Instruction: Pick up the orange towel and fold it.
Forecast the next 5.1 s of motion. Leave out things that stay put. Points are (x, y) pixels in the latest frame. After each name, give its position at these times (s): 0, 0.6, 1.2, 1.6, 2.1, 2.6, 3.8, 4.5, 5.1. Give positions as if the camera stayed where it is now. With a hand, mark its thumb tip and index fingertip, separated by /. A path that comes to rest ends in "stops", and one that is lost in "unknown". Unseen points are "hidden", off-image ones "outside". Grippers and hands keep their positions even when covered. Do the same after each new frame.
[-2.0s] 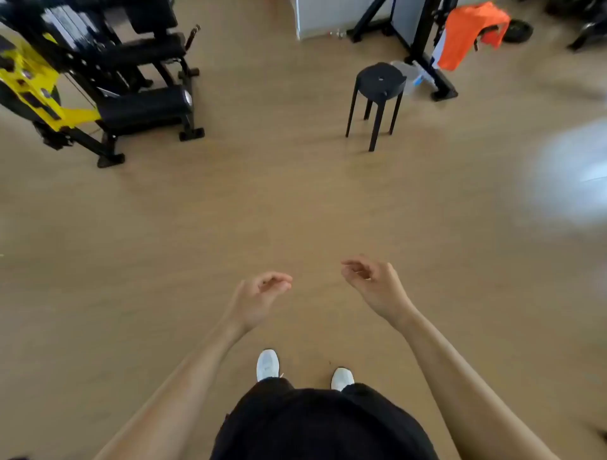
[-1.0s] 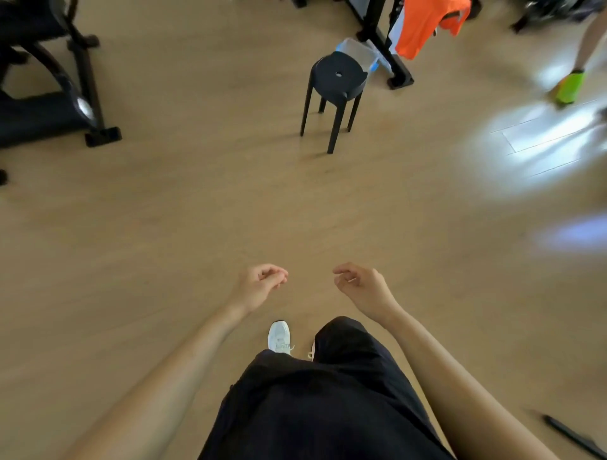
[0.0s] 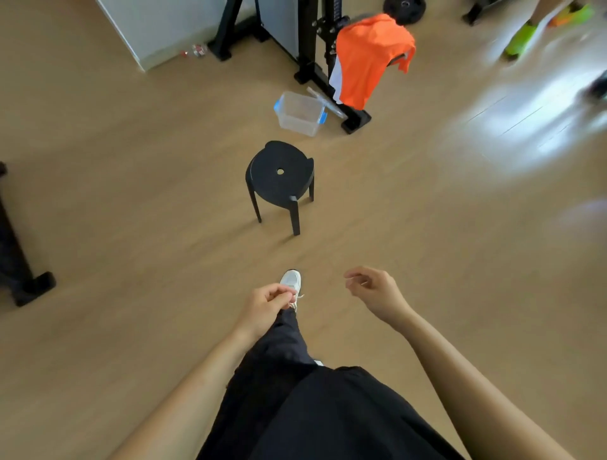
orange towel: (370, 53) (370, 53) (370, 53) (370, 53) (371, 67) (373, 82) (335, 26) (253, 22) (276, 50)
left hand: (288, 297)/(296, 298) (347, 118)/(350, 124) (368, 37)/(373, 39) (352, 13)/(355, 12) (345, 13)/(344, 16) (341, 33)/(342, 35) outside outside outside
right hand: (350, 283)/(345, 281) (384, 136)/(379, 135) (412, 31)/(407, 35) (389, 3)/(385, 6) (367, 10)/(365, 9) (366, 23)/(363, 25) outside outside outside

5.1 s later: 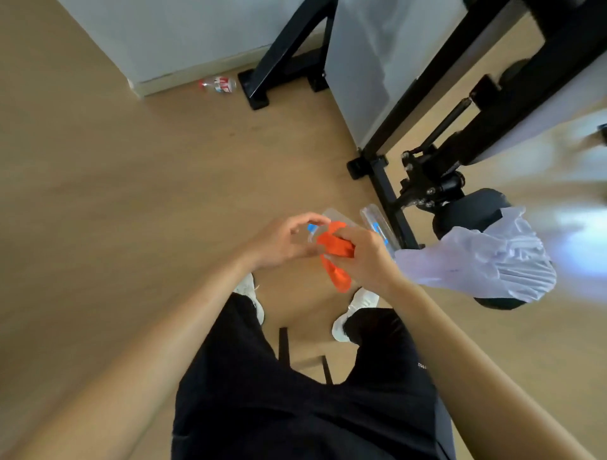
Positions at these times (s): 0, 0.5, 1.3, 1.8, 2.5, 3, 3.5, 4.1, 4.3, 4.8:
orange towel: (336, 249) (315, 262) (284, 289) (303, 277) (312, 307) (317, 294) (314, 303) (316, 307) (319, 305) (333, 300)
left hand: (323, 249)/(328, 229) (323, 262)/(315, 267) (278, 286)/(286, 290) (262, 257)/(256, 261) (317, 308)/(314, 306) (298, 283)/(300, 274) (315, 298)/(311, 296) (316, 298)/(324, 294) (312, 299)/(321, 294) (313, 309)/(310, 306)
right hand: (332, 256)/(333, 257) (331, 278)/(334, 278) (306, 312)/(308, 307) (363, 287)/(362, 286) (319, 309)/(321, 298) (349, 298)/(347, 298) (325, 304)/(323, 304) (320, 307)/(322, 299) (328, 303)/(325, 302) (350, 301)/(346, 300)

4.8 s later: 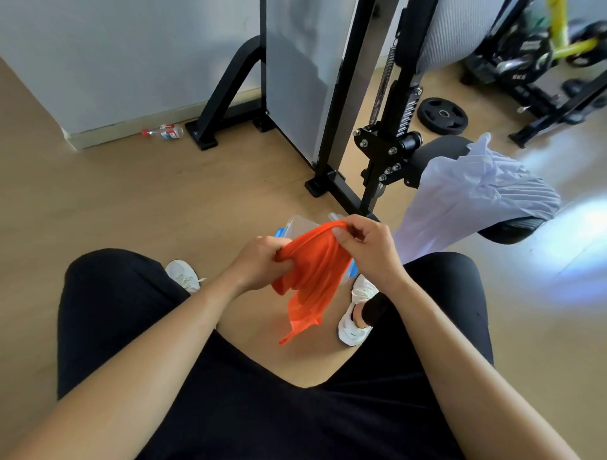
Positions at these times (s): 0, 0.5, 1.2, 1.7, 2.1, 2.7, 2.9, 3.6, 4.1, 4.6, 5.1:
orange towel: (315, 270) (334, 247) (299, 249) (301, 266) (287, 264) (285, 267) (301, 270) (292, 261) (269, 214) (305, 206) (310, 243)
left hand: (286, 265)/(281, 265) (266, 229)/(274, 233) (271, 231)/(269, 231) (250, 220)/(248, 222) (280, 228)/(281, 219) (269, 233)/(282, 204) (279, 233)/(283, 212) (271, 211)/(269, 237) (255, 137)/(257, 132) (267, 170)/(268, 147) (229, 131)/(235, 159)
right hand: (335, 229)/(329, 230) (378, 200)/(373, 203) (363, 202)/(355, 205) (361, 219)/(363, 214) (303, 227)/(305, 216) (304, 229)/(306, 213) (318, 224)/(304, 218) (325, 227)/(329, 229) (307, 184)/(298, 148) (335, 182)/(312, 146) (331, 194)/(309, 168)

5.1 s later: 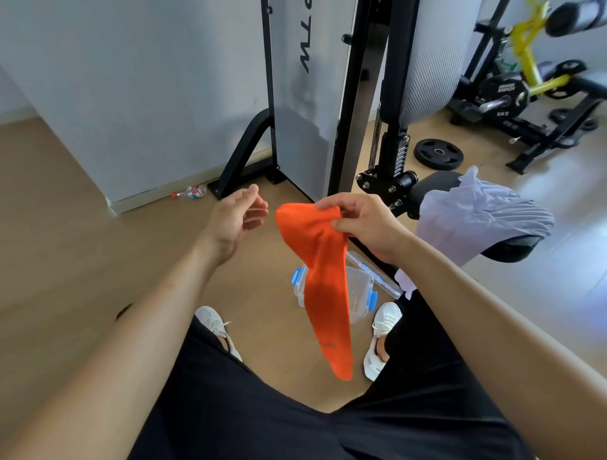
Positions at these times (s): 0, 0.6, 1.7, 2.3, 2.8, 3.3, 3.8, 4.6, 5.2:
orange towel: (324, 270) (345, 212) (299, 282) (311, 295) (319, 316) (327, 316) (316, 320) (347, 268) (354, 282)
left hand: (255, 187)/(259, 207) (328, 261)/(334, 259) (291, 249)/(298, 244) (301, 278)/(303, 262) (300, 309)/(295, 282) (300, 306)/(304, 298) (311, 294)/(311, 290) (319, 306)/(315, 301) (301, 296)/(300, 291)
right hand: (338, 228)/(318, 209) (372, 174)/(363, 147) (344, 255)/(345, 247) (321, 285)/(338, 245) (325, 299)/(321, 277) (328, 293)/(323, 286) (332, 294)/(332, 291) (362, 217)/(359, 211) (409, 235)/(410, 231)

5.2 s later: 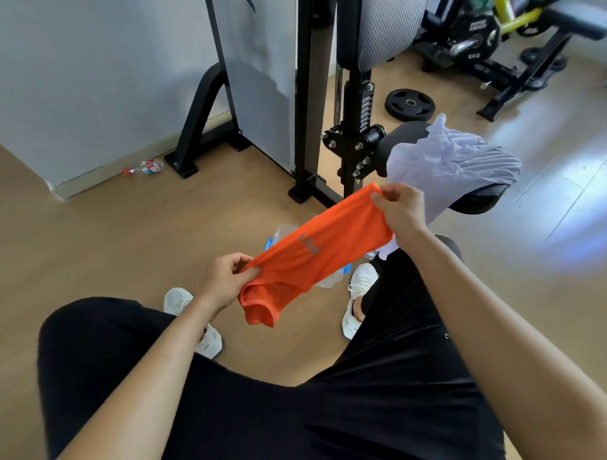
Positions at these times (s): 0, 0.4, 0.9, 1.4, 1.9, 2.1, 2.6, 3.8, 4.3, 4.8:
orange towel: (318, 251) (290, 275) (278, 283) (279, 282) (274, 305) (269, 304) (288, 287) (293, 280) (293, 255) (290, 254)
left hand: (262, 271)/(260, 267) (256, 271)/(256, 268) (269, 267)/(272, 258) (269, 285)/(276, 262) (257, 279)/(263, 265) (260, 277)/(262, 265) (284, 296)/(279, 268) (294, 292)/(289, 259) (291, 249)/(281, 240) (289, 252)/(280, 249)
right hand: (373, 195)/(374, 191) (337, 233)/(337, 224) (285, 281)/(283, 274) (302, 268)/(303, 238) (293, 298)/(273, 275) (297, 306)/(275, 287) (297, 288)/(287, 266) (309, 259)/(310, 247) (294, 241)/(300, 235) (296, 253)/(292, 239)

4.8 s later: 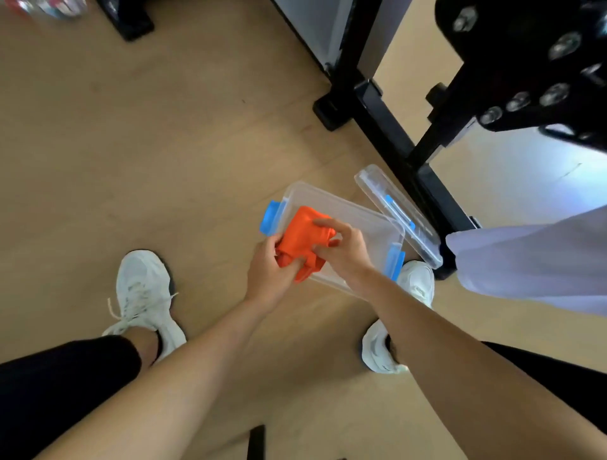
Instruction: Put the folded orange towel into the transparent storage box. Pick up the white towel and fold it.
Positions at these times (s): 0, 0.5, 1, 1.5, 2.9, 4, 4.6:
orange towel: (303, 242) (290, 229) (303, 239) stops
white towel: (541, 261) (541, 261) (541, 261) (541, 261) (399, 207) (270, 270) (300, 305)
left hand: (305, 259)/(288, 240) (276, 258)/(265, 237) (272, 265)/(268, 245) (364, 280)/(383, 273) (517, 245)/(540, 277) outside outside
right hand: (317, 253)/(313, 225) (302, 239)/(299, 215) (325, 254)/(318, 232) outside outside outside outside/(361, 376)

